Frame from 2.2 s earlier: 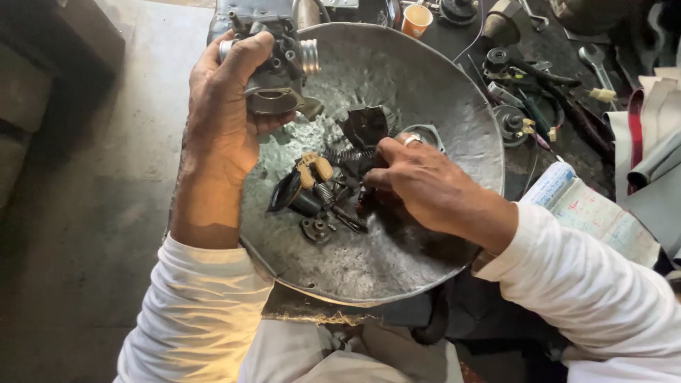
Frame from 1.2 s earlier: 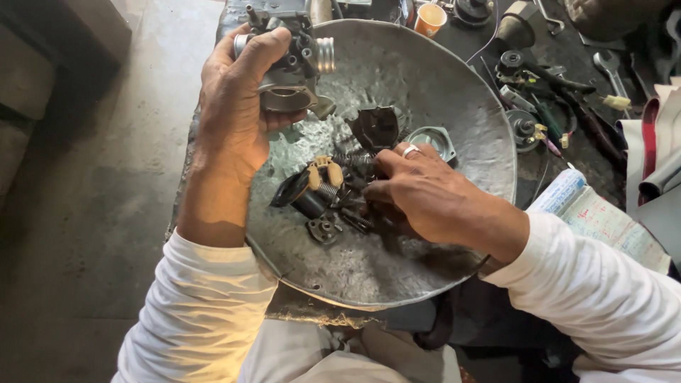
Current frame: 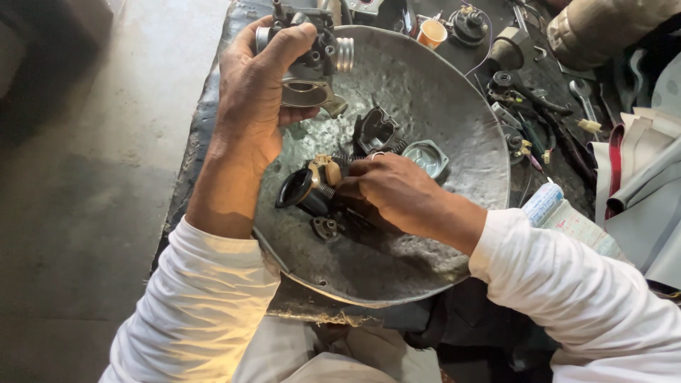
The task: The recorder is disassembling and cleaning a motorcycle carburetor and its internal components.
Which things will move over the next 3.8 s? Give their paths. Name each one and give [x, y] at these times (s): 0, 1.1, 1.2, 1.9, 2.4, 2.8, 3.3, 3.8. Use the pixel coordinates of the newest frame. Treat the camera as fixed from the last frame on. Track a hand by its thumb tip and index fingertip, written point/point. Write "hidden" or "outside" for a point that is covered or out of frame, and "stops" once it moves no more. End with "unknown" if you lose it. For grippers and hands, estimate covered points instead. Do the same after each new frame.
right hand: [350, 192]/[337, 191] [400, 204]/[407, 199] [409, 178]/[413, 172] [401, 202]/[375, 181] [379, 177]/[377, 173] [377, 179]/[387, 178] [380, 173]/[387, 162] [453, 132]/[445, 135]

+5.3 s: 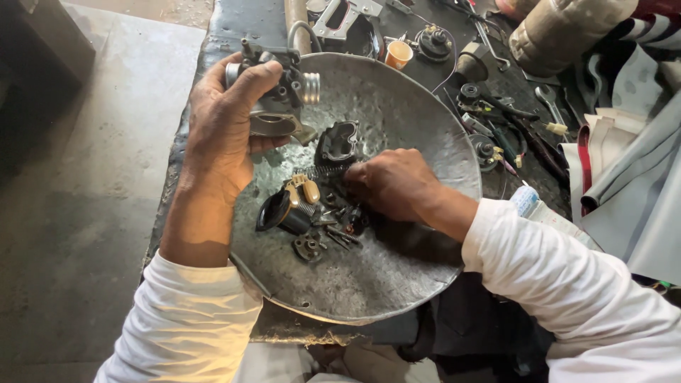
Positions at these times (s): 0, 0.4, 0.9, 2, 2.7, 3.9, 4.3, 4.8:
carburetor body: [275, 94] [313, 115] [321, 128] [315, 118] stops
dark cloth rag: [479, 324] [479, 324] [479, 324] [479, 324] [479, 324] [479, 324] [492, 309] [555, 328]
small brass jet: hidden hidden hidden [416, 141] [401, 140] [351, 177] [364, 183] [411, 203]
left hand: [270, 68]/[259, 53] [314, 73]/[307, 79] [318, 74]/[315, 100] [338, 108]/[330, 107] [398, 138]/[384, 141] [348, 146]/[363, 150] [355, 169]/[379, 163] [409, 197]/[404, 182]
right hand: [356, 193]/[347, 177] [362, 183]/[360, 182] [361, 175]/[364, 172] [422, 136]/[425, 147] [418, 132]/[408, 143] [438, 297]/[457, 275] [502, 259]/[496, 257] [592, 221]/[577, 217]

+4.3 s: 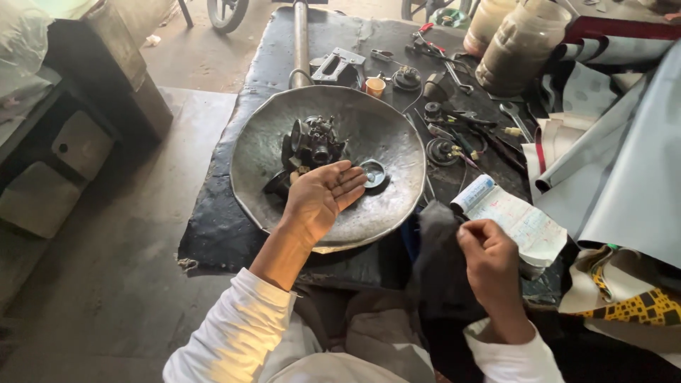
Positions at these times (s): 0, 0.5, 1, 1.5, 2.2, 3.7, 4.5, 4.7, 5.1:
dark cloth rag: [445, 271] [474, 265] [423, 278] [413, 268] [397, 282] [436, 262] [390, 252] stops
small brass jet: [338, 179] [370, 189] [383, 188] [389, 190] hidden [333, 173] [331, 155] [327, 153] [330, 141]
left hand: [330, 168]/[349, 166] [366, 183]/[365, 176] [376, 186]/[370, 177] [378, 188]/[374, 178] [356, 186]/[363, 175] [330, 168]/[324, 164] [328, 153]/[320, 132] [322, 150]/[321, 131] [315, 160]/[295, 108]
right hand: [456, 237]/[454, 237] [496, 188]/[492, 190] [401, 180]/[403, 177] [398, 183]/[398, 175] [371, 206]/[370, 194] [446, 174]/[445, 176] [332, 156]/[327, 149] [332, 155]/[329, 146] [332, 147]/[329, 139]

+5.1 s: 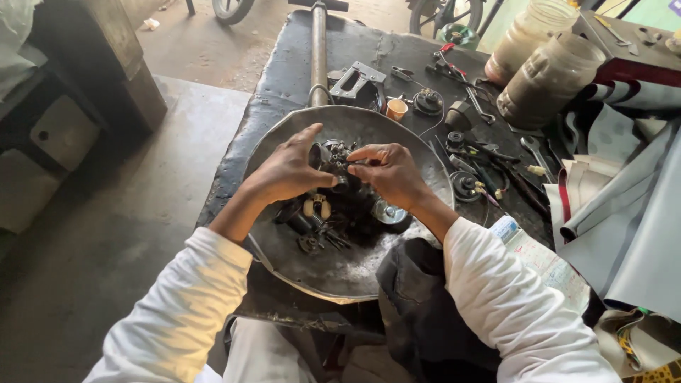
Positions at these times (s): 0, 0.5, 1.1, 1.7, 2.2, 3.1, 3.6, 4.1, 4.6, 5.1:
small brass jet: [349, 163] [344, 164] [346, 158] [348, 164] [358, 162] [366, 154] [360, 154] [360, 161] [353, 164] [355, 166]
left hand: [332, 183]/[313, 122] [330, 179]/[325, 143] [330, 170]/[322, 139] [330, 174]/[320, 139] [330, 175]/[320, 139] [334, 153]/[331, 127] [330, 138]/[323, 135] [320, 139]/[316, 131] [323, 145]/[321, 141] [327, 147]/[322, 141]
right hand: [351, 170]/[348, 160] [347, 172]/[343, 163] [347, 168]/[345, 156] [351, 170]/[349, 162] [363, 170]/[361, 156] [372, 157]/[368, 157] [365, 156]/[364, 159] [372, 157]/[368, 157] [357, 169]/[354, 162] [361, 170]/[358, 163]

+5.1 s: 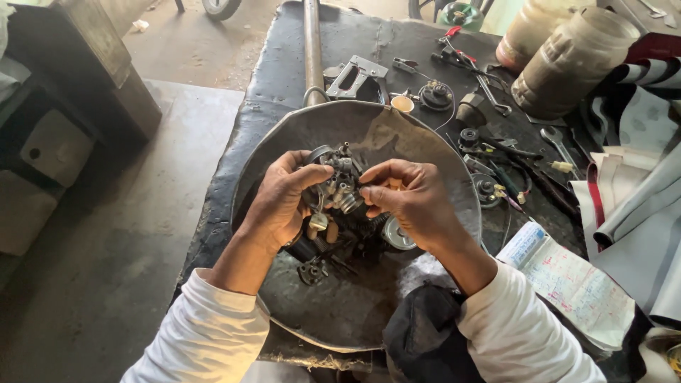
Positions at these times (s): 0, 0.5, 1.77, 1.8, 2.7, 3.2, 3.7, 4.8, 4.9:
carburetor body: [334, 183] [338, 182] [334, 187] [334, 187] [310, 177] [313, 176] [314, 170] [328, 180] [328, 182]
left hand: [326, 168]/[321, 159] [329, 170]/[323, 160] [328, 171]/[329, 165] [327, 172]/[328, 166] [304, 165]/[295, 156] [306, 164]/[296, 153] [309, 158]/[300, 149] [318, 153]/[318, 154] [318, 155]/[318, 155]
right hand: [366, 190]/[361, 182] [366, 188]/[362, 183] [359, 190]/[354, 185] [359, 190]/[353, 184] [396, 271]/[392, 262] [387, 274]/[364, 259] [380, 258]/[365, 249] [361, 184]/[360, 177] [354, 185]/[353, 178]

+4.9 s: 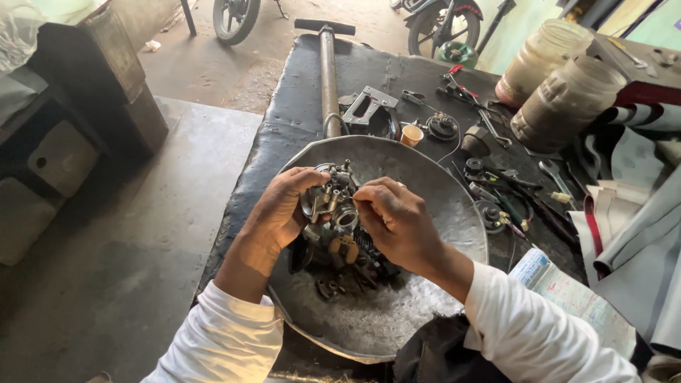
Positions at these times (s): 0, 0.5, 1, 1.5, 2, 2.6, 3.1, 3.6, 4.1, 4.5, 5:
carburetor body: [332, 200] [330, 200] [331, 203] [333, 209] [343, 215] [346, 209] [338, 195] [339, 189] [340, 185] [347, 187] [350, 189]
dark cloth rag: [438, 353] [438, 353] [438, 353] [438, 353] [438, 353] [438, 353] [438, 353] [523, 371] outside outside outside
blue-handled pliers: hidden hidden hidden hidden hidden hidden hidden [479, 295] [479, 295] [471, 302] [572, 287]
left hand: [324, 173]/[324, 174] [326, 173]/[327, 176] [329, 179]/[325, 176] [334, 185]/[332, 179] [352, 207]/[350, 181] [353, 212]/[343, 182] [339, 200]/[327, 173] [336, 191]/[327, 171] [348, 194]/[331, 166] [356, 197]/[338, 163] [354, 200]/[342, 167]
right hand: [359, 204]/[359, 196] [351, 203]/[351, 196] [350, 204]/[352, 193] [349, 215]/[347, 204] [364, 210]/[361, 200] [370, 220]/[365, 198] outside/[452, 327] [505, 382]/[510, 353] [572, 294]/[583, 310] [465, 321]/[477, 310] [543, 315]/[538, 301]

